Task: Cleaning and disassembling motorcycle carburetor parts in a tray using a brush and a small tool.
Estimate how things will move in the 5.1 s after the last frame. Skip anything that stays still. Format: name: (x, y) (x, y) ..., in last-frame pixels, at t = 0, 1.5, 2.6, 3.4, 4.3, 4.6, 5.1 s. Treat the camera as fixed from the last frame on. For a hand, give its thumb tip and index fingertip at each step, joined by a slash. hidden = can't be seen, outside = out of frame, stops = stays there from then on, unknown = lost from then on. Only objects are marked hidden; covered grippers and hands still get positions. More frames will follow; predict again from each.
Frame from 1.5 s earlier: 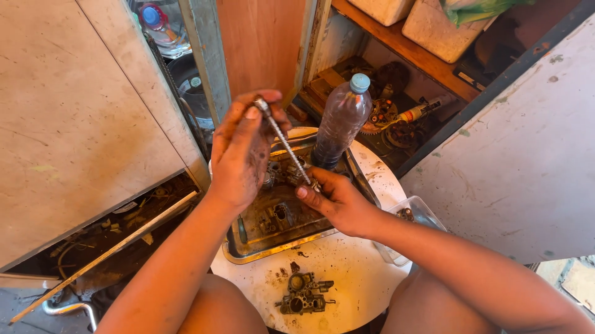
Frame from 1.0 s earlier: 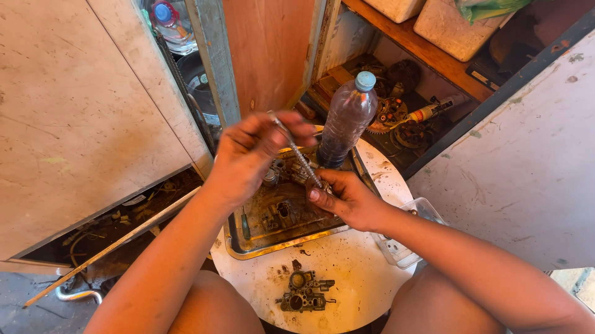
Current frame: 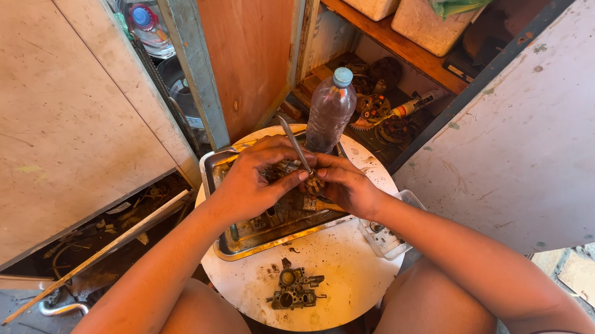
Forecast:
screwdriver with yellow and black handle: (305, 163) (318, 183) (329, 172) (296, 167) (303, 175) (301, 177) (296, 182)
dark greasy carburetor body: (266, 217) hidden (260, 214) (264, 202) (270, 205) (272, 205) (268, 203)
left hand: (308, 176)/(312, 160) (308, 181)/(309, 171) (273, 230)/(280, 201) (279, 207)/(283, 193) (281, 214)/(289, 200) (283, 216)/(289, 201) (278, 209)/(284, 194)
right hand: (319, 174)/(301, 172) (312, 183)/(295, 190) (333, 161)/(340, 139) (296, 161)/(304, 146) (307, 174)/(307, 158) (298, 168)/(307, 159) (301, 182)/(299, 171)

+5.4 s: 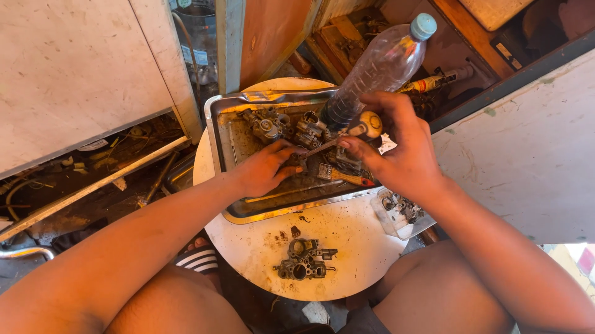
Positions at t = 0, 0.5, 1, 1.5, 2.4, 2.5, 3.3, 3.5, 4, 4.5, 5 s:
screwdriver with yellow and black handle: (348, 135) (336, 133) (337, 130) (341, 128) (339, 128) (338, 127) (341, 125) (340, 125) (341, 124) stops
right hand: (347, 138)/(367, 95) (343, 129)/(349, 99) (359, 127)/(360, 115) (359, 122)/(372, 112) (367, 121)/(366, 107) (361, 124)/(364, 105) (356, 116)/(365, 102) (358, 123)/(367, 104) (368, 116)/(371, 105) (360, 115)/(369, 105) (361, 116)/(374, 105)

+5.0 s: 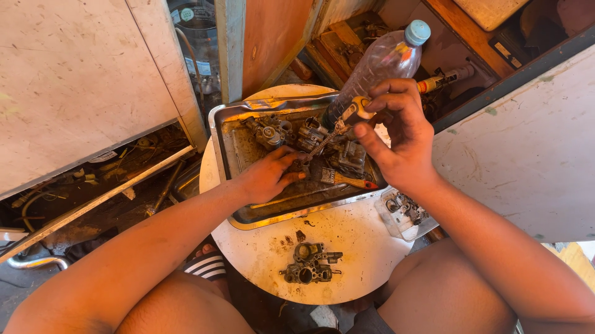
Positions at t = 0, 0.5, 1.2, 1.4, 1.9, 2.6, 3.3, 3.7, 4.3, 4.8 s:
screwdriver with yellow and black handle: (340, 126) (340, 125) (340, 129) (340, 128) (343, 126) (343, 126) (343, 128) (345, 125) (348, 145) (331, 152)
right hand: (358, 122)/(370, 111) (361, 121)/(364, 111) (362, 122)/(364, 110) (357, 121)/(367, 110) (368, 120)/(375, 113) (370, 123)/(364, 114) (362, 125)/(367, 110) (354, 126)/(370, 113) (328, 143)/(326, 136) (316, 156)/(315, 154)

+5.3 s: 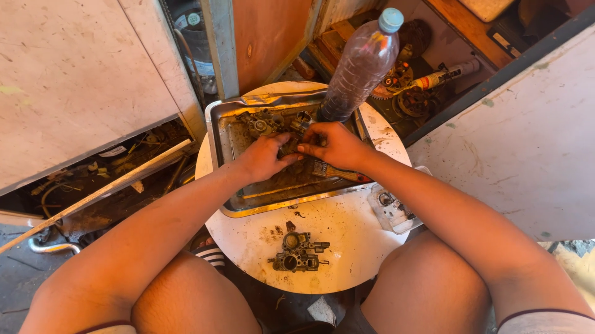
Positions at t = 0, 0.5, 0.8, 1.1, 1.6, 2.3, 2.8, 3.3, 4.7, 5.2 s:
screwdriver with yellow and black handle: (317, 140) hidden hidden hidden hidden hidden (376, 246) (370, 251) (419, 270) (418, 266)
dark greasy carburetor body: (291, 146) (293, 150) (290, 155) (288, 160) (286, 176) (285, 174) (282, 175) (286, 169) (289, 168) (292, 166)
left hand: (298, 156)/(291, 136) (301, 161)/(293, 138) (300, 166)/(292, 143) (294, 174)/(290, 152) (282, 189)/(286, 165) (275, 194)/(275, 174) (270, 191)/(267, 180) (279, 185)/(276, 170) (285, 179)/(281, 179) (291, 180)/(289, 177)
right hand: (301, 145)/(304, 143) (298, 149)/(303, 144) (297, 155)/(299, 154) (297, 163)/(298, 160) (298, 190)/(298, 180) (310, 207)/(316, 194) (307, 221)/(313, 203) (308, 217)/(311, 203) (326, 239)/(334, 231) (326, 235)/(337, 226)

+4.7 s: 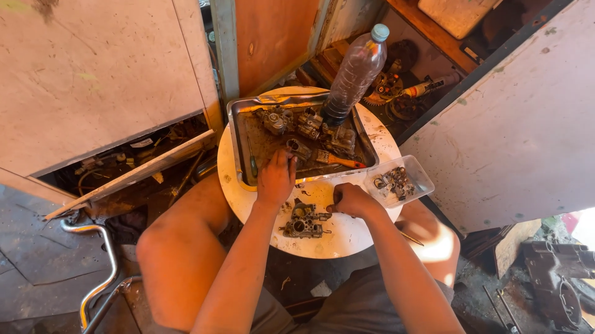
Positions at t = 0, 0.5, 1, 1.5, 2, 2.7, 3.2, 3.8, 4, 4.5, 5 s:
screwdriver with yellow and black handle: (405, 236) (405, 234) (405, 236) (442, 281) (417, 259) (415, 247) (418, 255) (421, 261) (422, 264) (379, 222) (375, 221)
dark greasy carburetor body: (297, 150) (299, 149) (296, 148) (303, 182) stops
round white table: (311, 176) (311, 176) (311, 176) (311, 176) (310, 173) (314, 200) (313, 210) stops
left hand: (293, 159)/(290, 158) (299, 157)/(296, 157) (297, 156)/(294, 156) (269, 202)/(263, 202) (232, 192)/(230, 197) (235, 232)/(234, 236) (235, 244)/(233, 248) (295, 211)/(292, 201) (298, 206)/(288, 196) (302, 202)/(301, 194) (302, 195)/(302, 191)
right hand: (327, 213)/(334, 207) (327, 210)/(336, 204) (328, 208)/(335, 204) (360, 216)/(376, 225) (385, 214)/(389, 213) (395, 246)/(403, 256) (397, 253)/(400, 258) (363, 243)/(369, 241) (328, 220)/(338, 218) (315, 200)/(315, 178) (316, 198)/(315, 177)

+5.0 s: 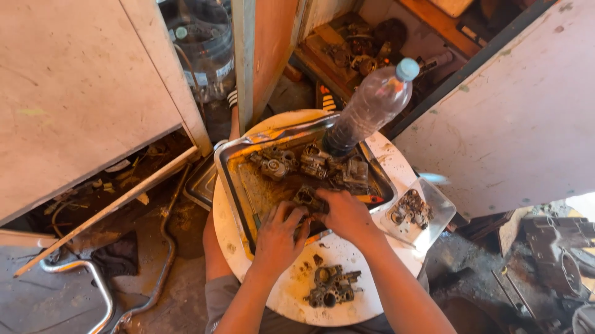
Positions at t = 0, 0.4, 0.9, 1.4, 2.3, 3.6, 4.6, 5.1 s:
screwdriver with yellow and black handle: (389, 238) (385, 236) (381, 234) (369, 239) (378, 237) (368, 224) (363, 231) (364, 230)
left hand: (306, 219)/(305, 214) (307, 220)/(305, 212) (310, 222)/(311, 210) (305, 219)/(299, 220) (289, 213)/(291, 211) (283, 204)/(285, 203) (280, 211)/(283, 207) (279, 210)/(282, 207)
right hand: (322, 219)/(317, 194) (316, 209)/(312, 198) (320, 210)/(316, 204) (312, 209)/(318, 211) (309, 202)/(317, 185) (304, 198)/(317, 185) stops

